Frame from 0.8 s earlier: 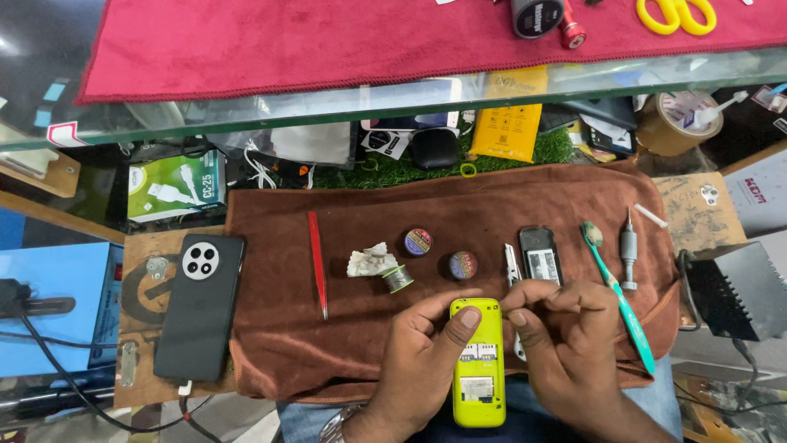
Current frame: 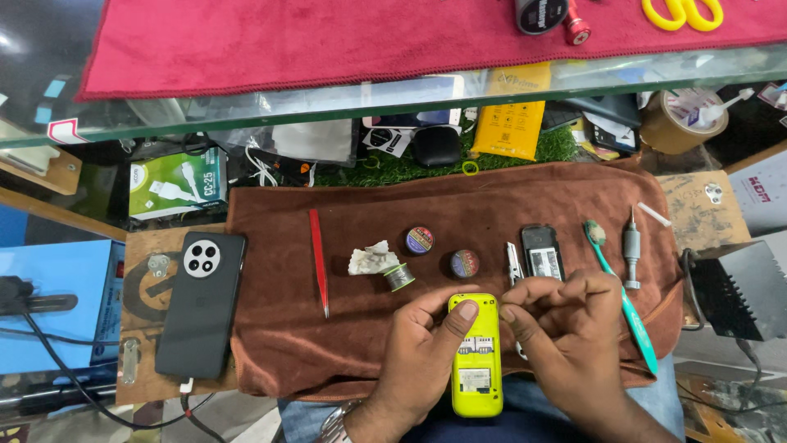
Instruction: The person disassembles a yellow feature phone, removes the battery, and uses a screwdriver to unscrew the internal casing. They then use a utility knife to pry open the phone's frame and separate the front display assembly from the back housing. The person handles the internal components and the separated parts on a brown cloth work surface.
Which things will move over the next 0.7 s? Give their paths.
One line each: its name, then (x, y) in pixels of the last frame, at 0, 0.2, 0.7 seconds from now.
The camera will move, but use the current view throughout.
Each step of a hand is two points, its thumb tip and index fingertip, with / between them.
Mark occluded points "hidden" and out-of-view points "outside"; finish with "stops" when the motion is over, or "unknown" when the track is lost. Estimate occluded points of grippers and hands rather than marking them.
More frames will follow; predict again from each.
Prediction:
right hand: (513, 314)/(561, 292) (514, 311)/(560, 283) (498, 322)/(521, 296)

